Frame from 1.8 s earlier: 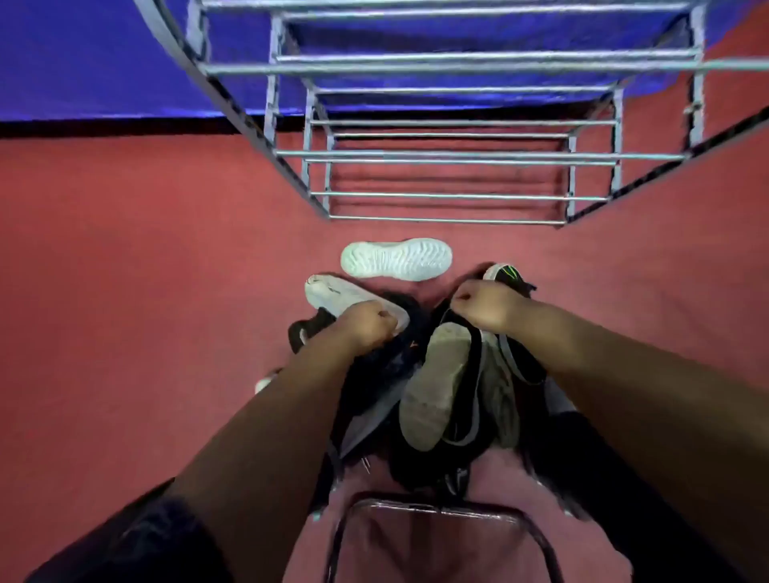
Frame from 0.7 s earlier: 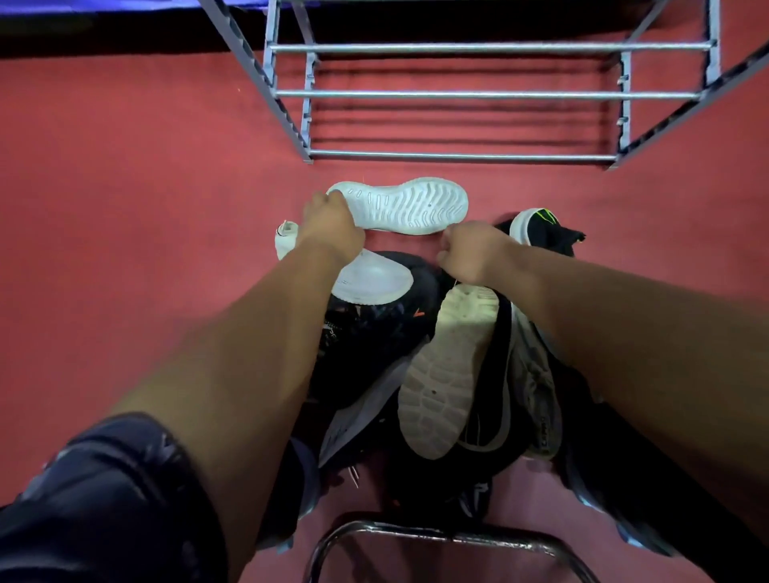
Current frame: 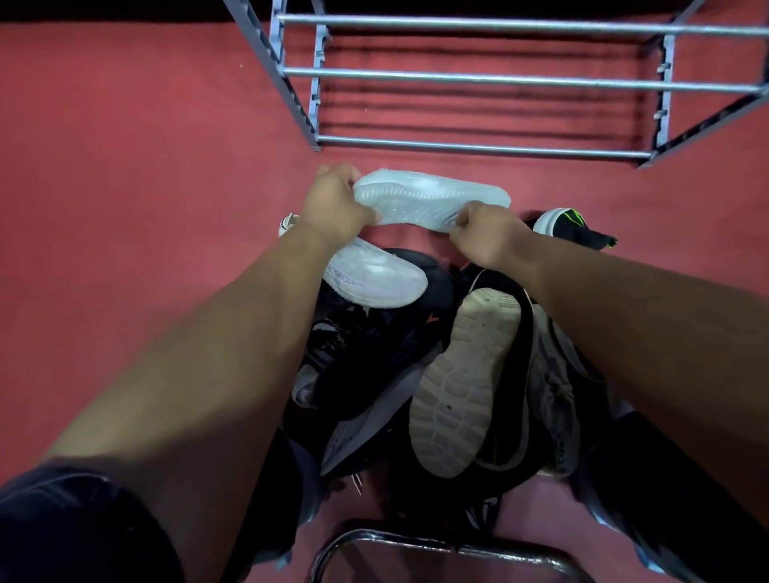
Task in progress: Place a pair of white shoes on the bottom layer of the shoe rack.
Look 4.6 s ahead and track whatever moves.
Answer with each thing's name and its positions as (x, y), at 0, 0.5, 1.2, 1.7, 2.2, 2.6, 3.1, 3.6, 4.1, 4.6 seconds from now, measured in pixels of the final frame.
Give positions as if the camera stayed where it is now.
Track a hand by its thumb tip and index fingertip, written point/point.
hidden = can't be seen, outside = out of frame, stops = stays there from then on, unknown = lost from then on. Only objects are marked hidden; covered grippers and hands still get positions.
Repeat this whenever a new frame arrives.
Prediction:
white sneaker: (427, 200) (420, 224) (412, 211) (340, 255) (337, 220) (344, 232) (340, 240) (333, 204) (356, 95) (358, 55)
white sneaker: (364, 272) (364, 272) (349, 272) (253, 236) (414, 242) (413, 231) (406, 227) (416, 207) (444, 85) (423, 56)
left hand: (377, 221)/(365, 198) (384, 262)/(382, 243) (315, 294)/(332, 232) (290, 256)/(244, 261) (402, 201)/(387, 243) (387, 284)/(309, 252) (376, 287)/(305, 242) (363, 250)/(327, 236) (375, 151)/(335, 127) (376, 102)/(338, 89)
right hand: (461, 227)/(461, 234) (463, 225)/(464, 241) (429, 229)/(429, 236) (364, 269)/(366, 272) (458, 235)/(449, 253) (397, 239)/(441, 227) (396, 276)/(447, 217) (421, 247)/(443, 225) (438, 144)/(462, 122) (412, 107)/(438, 100)

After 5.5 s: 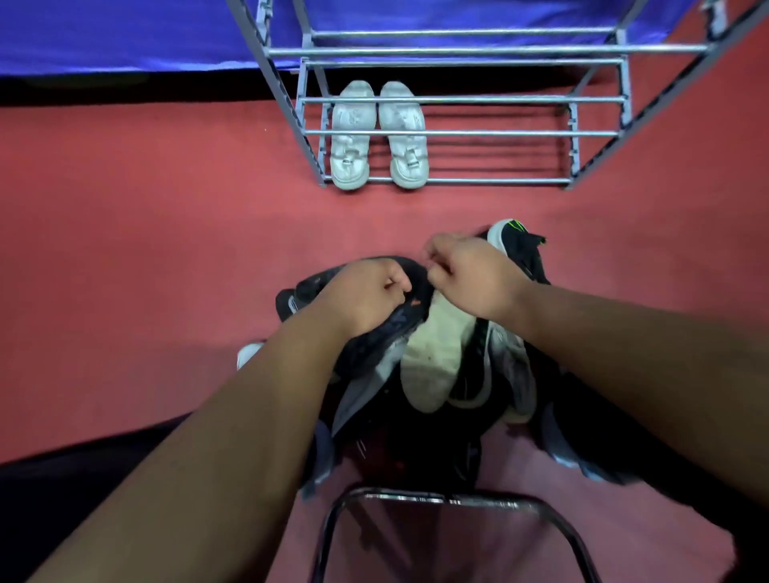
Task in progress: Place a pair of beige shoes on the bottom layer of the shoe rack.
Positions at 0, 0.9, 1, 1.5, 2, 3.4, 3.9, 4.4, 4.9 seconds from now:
beige sneaker: (436, 351) (436, 324) (433, 321) (425, 272) (416, 291) (405, 278) (403, 284) (403, 287) (438, 194)
beige sneaker: (513, 373) (513, 373) (513, 373) (513, 373) (513, 373) (513, 319) (464, 289) (471, 277) (503, 207)
left hand: (395, 290)/(406, 292) (441, 403)/(400, 342) (437, 396)/(402, 349) (432, 292)/(390, 276) (429, 329)/(391, 307) (424, 329)/(381, 299) (418, 340)/(379, 308) (422, 323)/(377, 297) (449, 243)/(413, 218)
right hand: (435, 270)/(429, 264) (486, 359)/(482, 335) (478, 360)/(472, 315) (437, 285)/(437, 305) (485, 309)/(488, 313) (549, 324)/(543, 320) (499, 310)/(500, 308) (464, 322)/(505, 278) (503, 258)/(536, 220)

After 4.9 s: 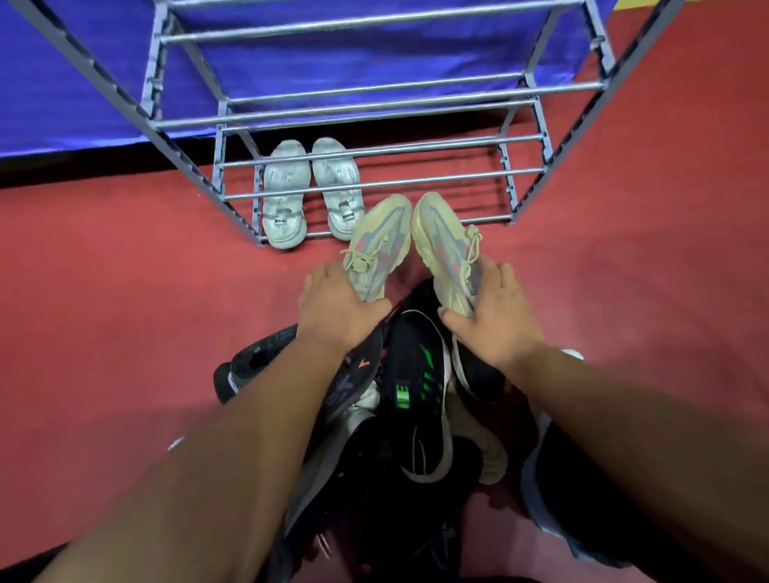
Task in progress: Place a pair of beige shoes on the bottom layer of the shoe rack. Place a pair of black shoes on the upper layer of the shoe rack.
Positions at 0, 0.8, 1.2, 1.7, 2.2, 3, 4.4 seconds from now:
beige sneaker: (377, 246) (387, 177) (390, 184) (391, 185) (390, 182) (388, 180) (395, 172)
beige sneaker: (446, 252) (433, 156) (429, 166) (431, 169) (431, 171) (429, 170) (433, 177)
black shoe with orange marks: (352, 375) hidden hidden hidden hidden hidden (333, 381)
left hand: (385, 303)/(346, 278) (407, 193)/(378, 187) (403, 228)/(390, 223) (413, 224)/(378, 199) (405, 227)/(385, 186) (405, 228)/(382, 201) (297, 433)/(286, 399)
right hand: (445, 313)/(476, 267) (421, 192)/(437, 187) (422, 217)/(440, 197) (422, 217)/(445, 215) (423, 214)/(448, 209) (420, 217)/(445, 205) (407, 439)/(421, 447)

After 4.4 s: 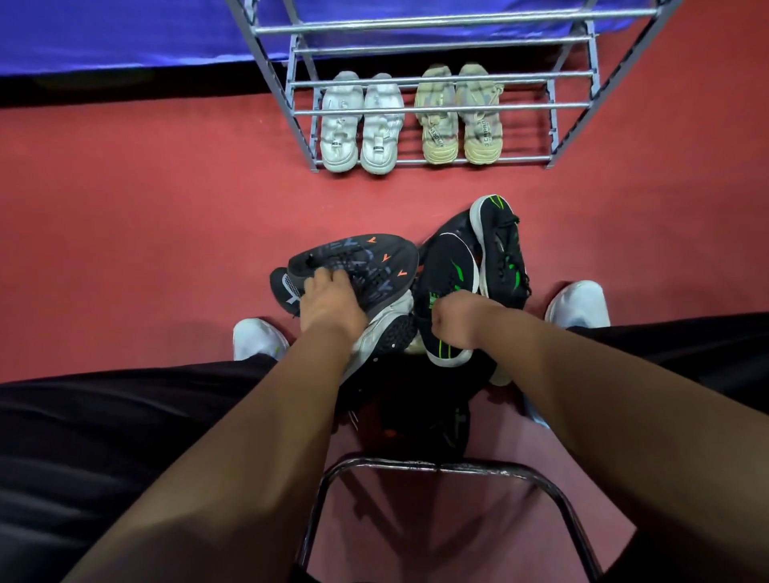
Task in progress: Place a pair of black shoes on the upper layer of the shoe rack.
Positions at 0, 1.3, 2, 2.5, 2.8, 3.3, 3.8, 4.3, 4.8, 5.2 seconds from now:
black shoe with orange marks: (330, 256) (334, 255) (324, 242) (243, 18) outside (305, 105) (322, 57) (333, 39) (329, 43) (321, 45)
black shoe with orange marks: (379, 276) (376, 276) (384, 257) (391, 49) outside (410, 111) (385, 81) (387, 52) (382, 43) (381, 39)
left hand: (348, 310)/(340, 285) (323, 283)/(311, 252) (338, 266)/(312, 265) (264, 54)/(239, 98) (295, 5)/(258, 43) (310, 140)/(295, 136) (329, 84)/(307, 108) (340, 67)/(330, 82) (342, 93)/(309, 89) (342, 86)/(290, 58)
right hand: (438, 324)/(449, 332) (357, 305)/(399, 278) (373, 288)/(408, 240) (405, 136)/(430, 6) (403, 19)/outside (408, 136)/(436, 100) (365, 105)/(396, 91) (376, 63)/(398, 69) (377, 101)/(405, 73) (364, 90)/(395, 76)

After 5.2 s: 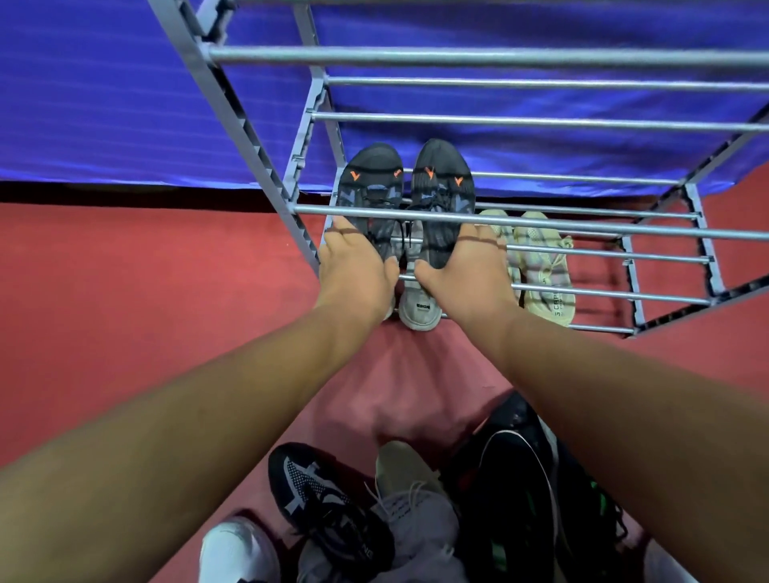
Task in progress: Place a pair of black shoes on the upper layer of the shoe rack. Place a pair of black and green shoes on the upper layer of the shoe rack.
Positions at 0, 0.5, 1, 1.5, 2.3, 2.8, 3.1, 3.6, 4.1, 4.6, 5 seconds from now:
black shoe with orange marks: (369, 202) (370, 199) (368, 204) (365, 225) stops
black shoe with orange marks: (442, 202) (435, 204) (434, 207) (435, 232) stops
black and green sneaker: (514, 507) (514, 507) (514, 507) (514, 507) (513, 503) (516, 511) (565, 497) (617, 462) (601, 459) (569, 400) (527, 432)
black and green sneaker: (586, 495) (586, 495) (586, 495) (586, 495) (586, 495) (586, 495) (586, 495) (579, 460) (567, 460) (541, 424) (451, 444)
left hand: (390, 254)/(330, 219) (386, 260)/(340, 229) (373, 289)/(347, 232) (362, 439)/(333, 416) outside/(395, 564) (458, 548)/(454, 554) (491, 496)/(502, 503) (545, 431)/(583, 391) (532, 424)/(585, 386) (523, 454)/(496, 384) (467, 505)/(396, 457)
right hand: (418, 265)/(456, 246) (404, 283)/(448, 240) (410, 292)/(453, 229) (472, 429)/(477, 405) outside/(491, 565) outside/(559, 523) outside/(617, 518) (602, 521)/(631, 503) (577, 535)/(625, 527) (568, 480)/(601, 451) (517, 495)/(573, 482)

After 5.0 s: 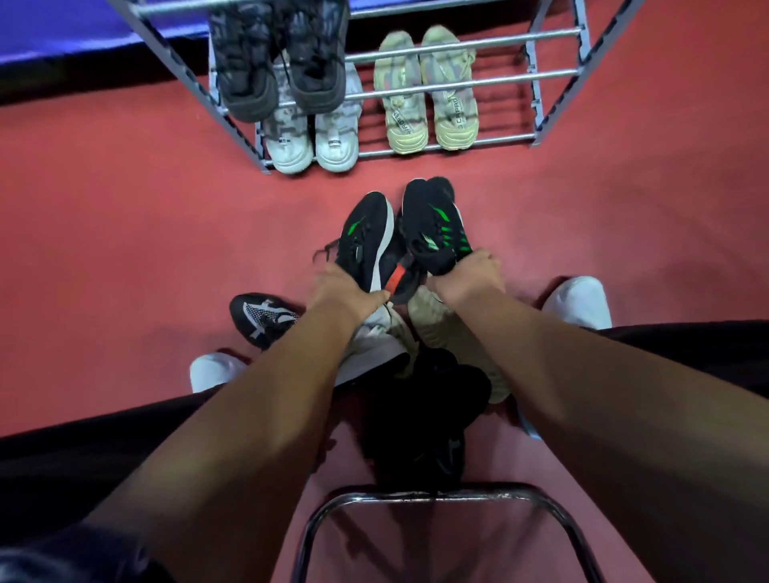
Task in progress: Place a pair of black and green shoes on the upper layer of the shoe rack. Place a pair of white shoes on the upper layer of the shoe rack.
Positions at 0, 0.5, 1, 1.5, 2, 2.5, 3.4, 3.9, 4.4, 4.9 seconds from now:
black and green sneaker: (434, 228) (435, 223) (484, 186) (509, 61) outside outside (461, 12) stops
black and green sneaker: (365, 244) (355, 237) (363, 198) (391, 26) outside outside (386, 19) (386, 19) (386, 19) hidden
left hand: (389, 292)/(330, 274) (371, 284)/(336, 270) (388, 243)/(351, 229) (425, 104)/(361, 90) (416, 52)/(365, 41) (417, 77)/(352, 33) (371, 205)/(346, 238) (243, 417)/(240, 432) (300, 359)/(305, 359) (300, 349)/(293, 306)
right hand: (427, 276)/(475, 262) (427, 255)/(451, 260) (484, 227)/(510, 229) (498, 111)/(532, 103) (454, 17)/(502, 19) (440, 51)/(495, 51) (451, 199)/(482, 204) (375, 356)/(395, 365) (345, 311)/(354, 312) (364, 347)/(370, 339)

